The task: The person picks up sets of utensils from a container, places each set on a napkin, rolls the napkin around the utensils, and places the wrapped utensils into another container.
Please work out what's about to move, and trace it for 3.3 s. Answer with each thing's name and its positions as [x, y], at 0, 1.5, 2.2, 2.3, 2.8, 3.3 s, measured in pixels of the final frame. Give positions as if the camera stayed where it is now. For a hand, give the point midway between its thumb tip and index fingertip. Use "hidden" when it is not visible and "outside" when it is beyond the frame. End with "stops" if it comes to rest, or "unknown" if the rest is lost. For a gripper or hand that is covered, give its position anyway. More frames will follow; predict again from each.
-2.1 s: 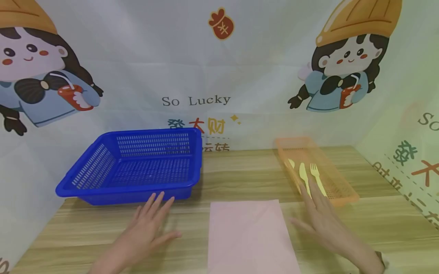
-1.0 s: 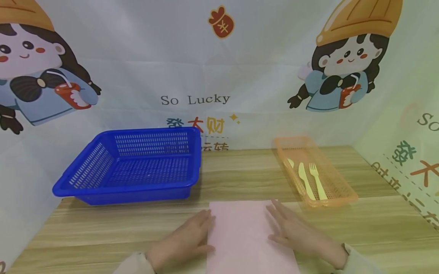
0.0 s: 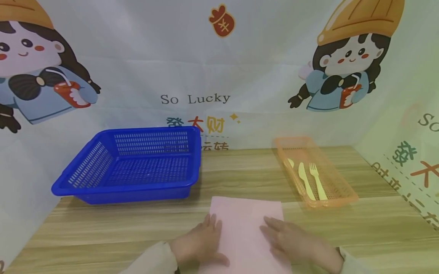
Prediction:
left hand: [220, 233] [219, 222] [222, 234] [220, 233] [220, 231] [226, 215]
right hand: [258, 230] [258, 229] [259, 229] [259, 229] [259, 229] [259, 219]

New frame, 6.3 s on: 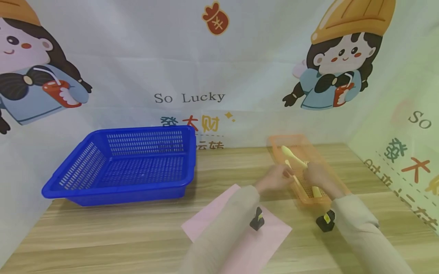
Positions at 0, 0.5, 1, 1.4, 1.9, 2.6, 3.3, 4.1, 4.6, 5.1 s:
yellow plastic spoon: [301, 162] [289, 154] [259, 168] [242, 180] [226, 194] [227, 200] [227, 201] [227, 202] [228, 198] [228, 198]
left hand: [283, 174] [275, 157] [254, 171] [238, 181] [221, 191] [223, 199] [223, 201] [223, 199] [237, 184] [257, 168]
right hand: [294, 170] [278, 159] [249, 179] [237, 192] [225, 203] [229, 215] [229, 217] [230, 207] [242, 191] [271, 169]

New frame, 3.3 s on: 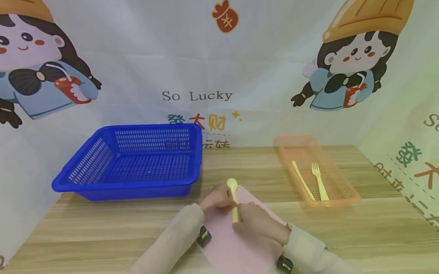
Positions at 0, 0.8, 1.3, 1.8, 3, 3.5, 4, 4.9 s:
yellow plastic knife: [303, 180] [303, 180] [303, 180] [303, 180] [303, 180] [302, 181] [301, 176] [297, 161]
left hand: [228, 200] [228, 198] [243, 184] [264, 168] [300, 180] [298, 183] [295, 180] [285, 164]
right hand: [234, 217] [235, 206] [247, 192] [277, 170] [297, 182] [295, 183] unknown

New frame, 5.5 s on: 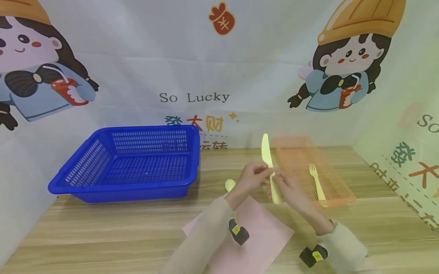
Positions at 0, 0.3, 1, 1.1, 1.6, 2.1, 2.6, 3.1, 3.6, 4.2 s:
yellow plastic knife: [271, 170] [262, 173] [248, 185] [247, 187] [243, 194] [241, 201] stops
left hand: [264, 169] [257, 174] [243, 182] [241, 184] [232, 190] [225, 203] [226, 205] [227, 205] stops
right hand: [263, 176] [254, 179] [242, 188] [242, 189] [239, 194] [236, 198] [234, 198] [235, 196] [234, 198] [234, 203]

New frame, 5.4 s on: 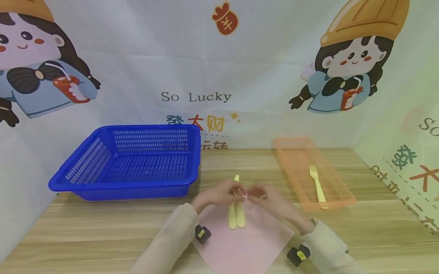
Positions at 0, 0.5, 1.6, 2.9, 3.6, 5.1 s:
yellow plastic fork: [317, 183] [317, 183] [317, 183] hidden [310, 167] [257, 190]
left hand: [238, 194] [254, 180] [292, 173] [297, 186] [286, 171] [249, 189]
right hand: [240, 191] [261, 181] [308, 173] unknown

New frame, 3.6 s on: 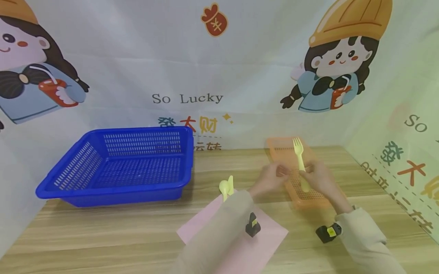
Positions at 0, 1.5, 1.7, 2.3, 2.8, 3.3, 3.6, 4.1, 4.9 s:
yellow plastic fork: [302, 165] [250, 190] [249, 191] [245, 188] [244, 197] [241, 201] stops
left hand: [279, 171] [243, 189] [242, 190] [239, 183] [228, 194] [228, 206] [229, 206] [230, 208] [230, 212]
right hand: [290, 168] [243, 191] [241, 193] [235, 187] [237, 194] [235, 197] [235, 197] [235, 201] [234, 207]

